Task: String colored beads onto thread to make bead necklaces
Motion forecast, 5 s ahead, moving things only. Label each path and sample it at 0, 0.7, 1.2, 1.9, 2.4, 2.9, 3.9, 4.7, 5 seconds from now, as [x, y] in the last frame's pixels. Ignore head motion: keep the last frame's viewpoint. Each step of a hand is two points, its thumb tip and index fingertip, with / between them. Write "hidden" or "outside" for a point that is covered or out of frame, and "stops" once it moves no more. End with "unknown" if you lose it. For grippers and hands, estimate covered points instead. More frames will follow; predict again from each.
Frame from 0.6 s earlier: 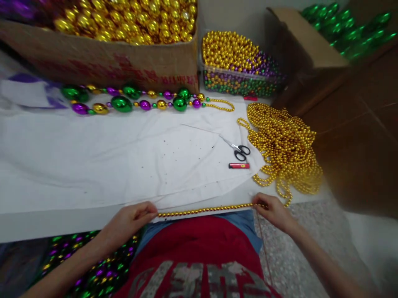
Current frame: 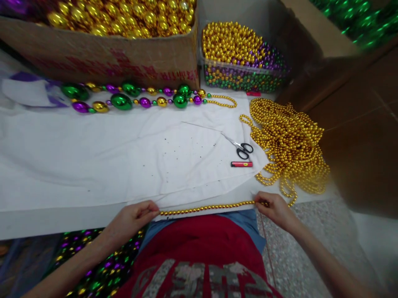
short strand of gold beads: [208, 208] [212, 210] [211, 213] [208, 207] [208, 206] [205, 184] [203, 181] [183, 183] [202, 175]
thin white thread: hidden hidden hidden hidden hidden hidden hidden [230, 171] [212, 162]
left hand: [161, 212]/[157, 219] [158, 217]/[156, 221] [157, 218]/[156, 223] [160, 211]/[157, 218] [165, 209]/[159, 218] [133, 182]/[128, 188] [201, 184]/[197, 190] [152, 156]/[162, 159] [205, 160]/[214, 158]
right hand: [258, 204]/[257, 208] [257, 209]/[257, 211] [256, 212]/[257, 215] [257, 204]/[257, 208] [259, 204]/[259, 208] [256, 180]/[257, 184] [225, 187]/[224, 192] [237, 172]/[238, 177] [214, 169]/[214, 174]

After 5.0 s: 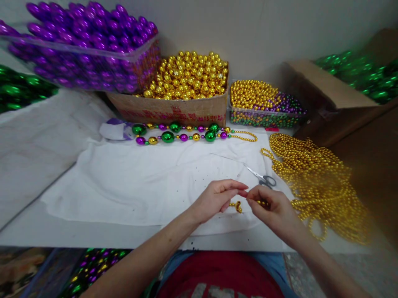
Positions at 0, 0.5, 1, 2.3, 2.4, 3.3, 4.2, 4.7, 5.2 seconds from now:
short strand of gold beads: [238, 206] [223, 198] [215, 201] [209, 196] [213, 194] hidden [220, 178] stops
thin white thread: [246, 195] [248, 195] [251, 209] hidden hidden hidden hidden [222, 170] [223, 172]
left hand: [241, 193]/[247, 191] [224, 198]/[225, 205] [214, 206]/[201, 214] [185, 166]/[182, 170] [199, 168]/[198, 173] unknown
right hand: [249, 202]/[249, 206] [269, 198]/[271, 205] [289, 218]/[291, 227] [297, 230]/[293, 230] [291, 230]/[286, 230] [244, 156]/[236, 158] [243, 155]/[233, 160] [221, 172]/[218, 180] [220, 176]/[218, 188]

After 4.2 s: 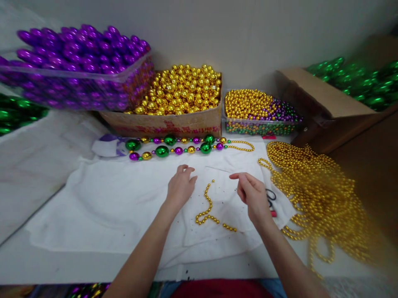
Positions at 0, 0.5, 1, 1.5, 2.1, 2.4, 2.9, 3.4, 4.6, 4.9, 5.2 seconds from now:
thin white thread: hidden [218, 188] [219, 191] [232, 179] [247, 173] [248, 176] [240, 180] [253, 176] [257, 188] [257, 177] [251, 187]
left hand: [199, 175]/[198, 174] [222, 177]/[223, 175] [223, 179]/[223, 180] [220, 177]/[222, 182] [248, 169]/[249, 172] [248, 173]/[249, 175] [241, 172]/[243, 176] [254, 174]/[251, 184] [259, 187]/[259, 196] [244, 173]/[249, 177] [253, 170]/[261, 193]
right hand: [237, 175]/[228, 179] [217, 190]/[214, 200] [216, 195]/[214, 208] [251, 175]/[249, 179] [251, 174]/[251, 179] [253, 179]/[253, 184] [245, 183]/[241, 183] [254, 178]/[255, 181] [261, 188]/[261, 189] [270, 181]/[269, 185] [255, 196]/[249, 192]

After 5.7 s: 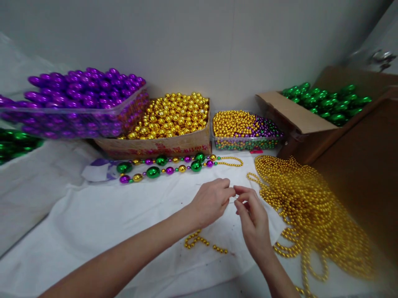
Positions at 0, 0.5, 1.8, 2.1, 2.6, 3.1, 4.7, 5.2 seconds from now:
thin white thread: [235, 198] [241, 199] [230, 212] [231, 211] [233, 211] [237, 208] [239, 205] [234, 215]
left hand: [229, 197]/[236, 202] [239, 198]/[239, 200] [229, 210]/[228, 213] [231, 211]/[229, 214] [233, 211]/[233, 213] [234, 209]/[235, 214] [223, 211]/[222, 217] [211, 202]/[208, 206]
right hand: [240, 202]/[237, 206] [243, 198]/[243, 200] [235, 215]/[228, 211] [235, 211]/[232, 214] [237, 214]/[233, 213] [242, 209]/[241, 214] [259, 196]/[256, 199] unknown

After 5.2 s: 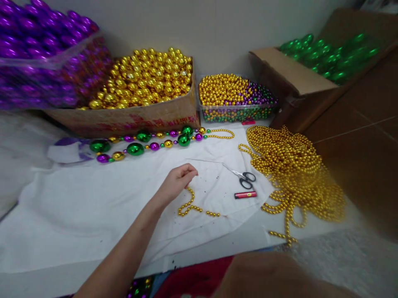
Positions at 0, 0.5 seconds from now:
thin white thread: [223, 183] [217, 194]

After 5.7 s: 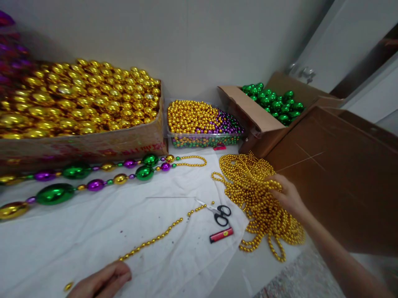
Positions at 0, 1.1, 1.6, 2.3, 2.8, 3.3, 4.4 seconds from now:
thin white thread: [298, 162] [279, 152] [284, 152] [144, 245] [126, 291] outside [208, 265]
black-handled scissors: [217, 212] [217, 212] [217, 212] [217, 212] [217, 212] [217, 212] [231, 216]
right hand: [274, 188]/[266, 178] [293, 134]/[291, 139] [304, 135]/[304, 139] [196, 214]/[190, 201] [156, 266]/[156, 279] outside [239, 222]/[232, 212]

